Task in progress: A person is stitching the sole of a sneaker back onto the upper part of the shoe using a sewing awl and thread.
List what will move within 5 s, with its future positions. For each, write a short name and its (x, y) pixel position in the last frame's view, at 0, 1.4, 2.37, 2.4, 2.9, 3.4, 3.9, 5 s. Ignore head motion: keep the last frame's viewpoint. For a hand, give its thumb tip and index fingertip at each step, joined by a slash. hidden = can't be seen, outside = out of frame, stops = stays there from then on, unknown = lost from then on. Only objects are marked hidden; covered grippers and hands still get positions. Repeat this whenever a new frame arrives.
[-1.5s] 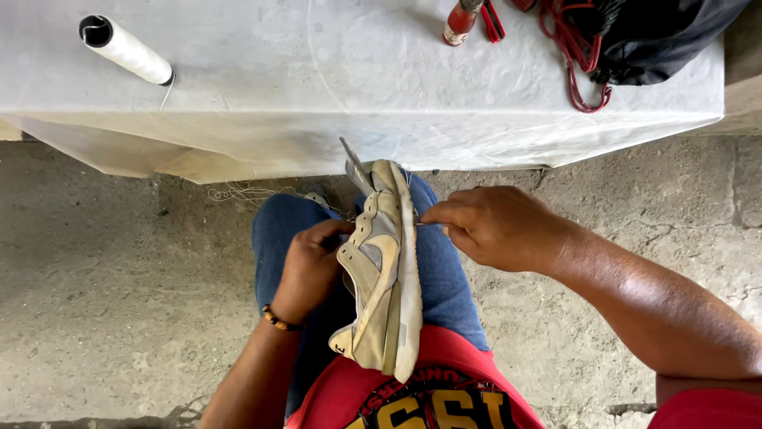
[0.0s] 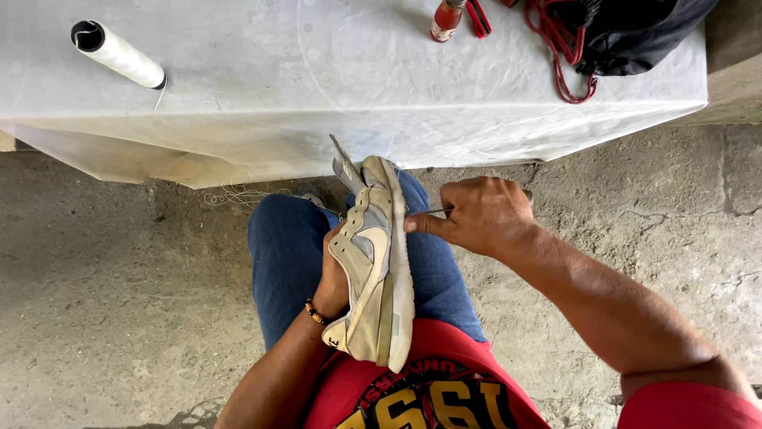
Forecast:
sewing awl: (448, 210) (414, 216) (424, 217) (423, 216) (418, 220) (427, 221) (424, 224) (438, 230)
left hand: (379, 241)/(380, 234) (355, 247)/(346, 240) (370, 240)/(364, 231) (370, 240)/(364, 231) (371, 242)/(365, 234) (372, 243)/(366, 237) (373, 244)/(367, 239) (374, 244)/(368, 243)
right hand: (406, 222)/(458, 220) (389, 237)/(409, 233) (430, 217)/(417, 211) (430, 215)/(418, 209) (422, 219)/(408, 214) (433, 220)/(421, 215) (433, 226)/(418, 226) (427, 221)/(403, 210)

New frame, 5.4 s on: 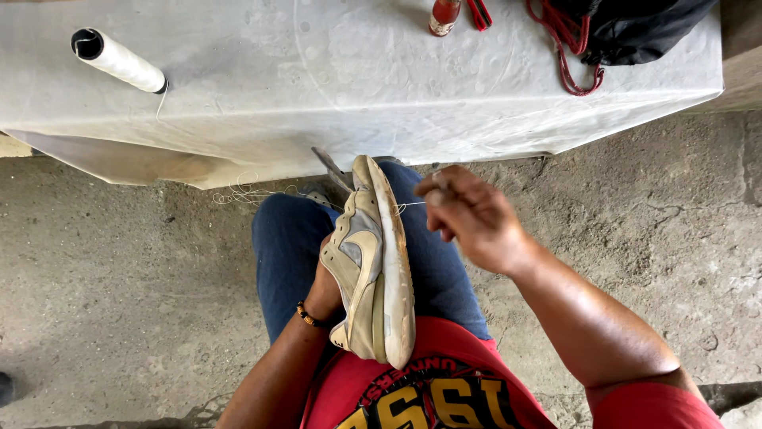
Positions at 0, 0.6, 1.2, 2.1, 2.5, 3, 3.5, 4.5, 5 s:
sewing awl: (448, 203) (417, 203) (415, 208) (434, 197) (441, 212) (422, 221) (429, 240) (421, 233) (410, 228)
white stitching thread: (410, 205) (405, 209) (403, 210) (409, 198) (413, 191) (415, 246) (401, 229) (415, 228) (374, 237)
left hand: (373, 240)/(367, 241) (371, 238)/(364, 239) (346, 223)/(338, 239) (378, 252)/(380, 239) (367, 254)/(368, 241) (369, 263)/(370, 251) (371, 261)/(372, 250) (392, 250)/(388, 240) (394, 246)/(387, 232)
right hand: (435, 196)/(421, 197) (387, 226)/(417, 210) (390, 224)/(413, 218) (409, 209)/(413, 202) (449, 170)/(441, 155) (429, 226)/(413, 215) (438, 245)/(415, 228) (462, 243)/(426, 232) (439, 233)/(409, 231)

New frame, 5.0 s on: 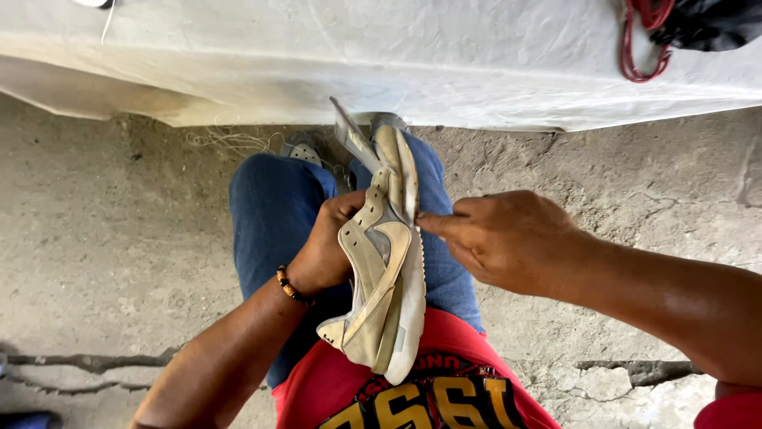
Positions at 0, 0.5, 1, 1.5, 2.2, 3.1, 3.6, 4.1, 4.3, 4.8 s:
worn beige and gray sneaker: (385, 254) (388, 255) (383, 256) (388, 248) (360, 247) (357, 254) (354, 255) (348, 260) stops
sewing awl: (420, 220) (435, 218) (438, 222) (452, 217) (490, 225) (406, 216) (404, 219) (399, 227) (410, 224) (408, 226)
white stitching thread: (378, 229) (323, 238) (381, 226) (435, 215) (446, 208) (289, 213) (276, 208) (270, 213) (278, 211) (277, 213)
left hand: (398, 237)/(391, 220) (292, 243)/(300, 246) (378, 229)/(383, 217) (388, 231)/(386, 232) (368, 225)/(364, 229) (241, 202)/(241, 223) (350, 241)/(338, 229) (333, 245)/(322, 232) (336, 251)/(326, 235) (338, 253)/(326, 235)
right hand: (454, 232)/(418, 222) (465, 230)/(442, 216) (428, 225)/(429, 225) (418, 228)/(465, 219) (515, 209)/(515, 229) (378, 242)/(395, 238) (373, 240)/(390, 237) (377, 237)/(386, 236) (416, 236)/(403, 223) (411, 228)/(398, 216)

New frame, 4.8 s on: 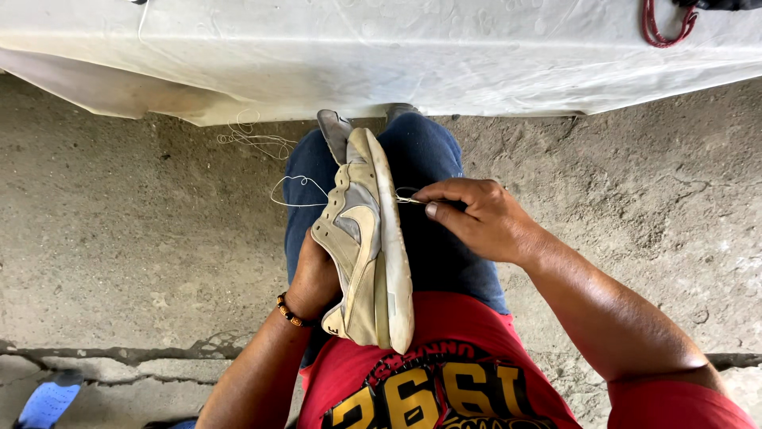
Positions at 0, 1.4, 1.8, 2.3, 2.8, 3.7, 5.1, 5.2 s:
worn beige and gray sneaker: (367, 238) (368, 239) (366, 239) (365, 240) (368, 236) (348, 240) (357, 246) (357, 247)
sewing awl: (426, 203) (471, 214) (409, 183) (404, 190) (432, 167) (420, 216) (412, 217) (410, 217)
white stitching thread: (300, 192) (411, 201) (299, 190) stops
left hand: (359, 231)/(347, 214) (362, 230)/(347, 206) (350, 226)/(339, 230) (308, 205)/(291, 237) (367, 232)/(368, 214) (348, 249)/(346, 242) (363, 238)/(354, 240) (364, 241)/(354, 241)
right hand: (430, 203)/(417, 193) (463, 184)/(452, 205) (373, 218)/(406, 200) (380, 213)/(404, 209) (423, 176)/(411, 158) (433, 229)/(405, 205) (439, 217)/(407, 213) (434, 218)/(403, 214)

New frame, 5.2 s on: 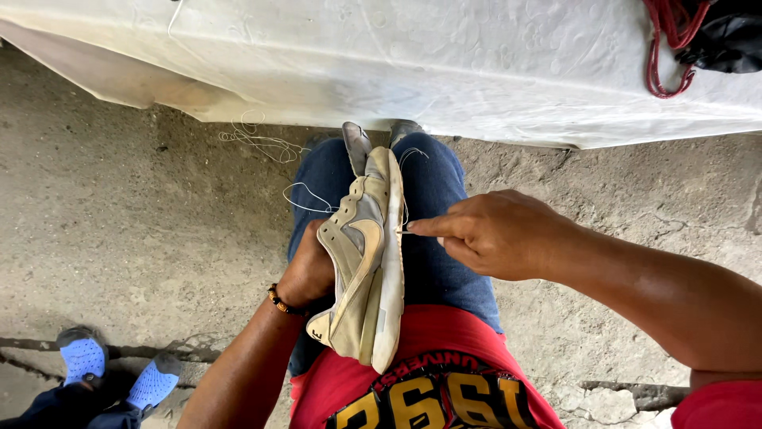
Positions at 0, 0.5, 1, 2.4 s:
sewing awl: (423, 234) (392, 229) (418, 227) (414, 226)
left hand: (371, 252)/(360, 251) (356, 243)/(350, 242) (285, 224)/(290, 226) (371, 226)/(362, 227)
right hand: (447, 236)/(414, 229) (417, 234)/(390, 231) (433, 232)/(411, 221) (410, 232)/(413, 249)

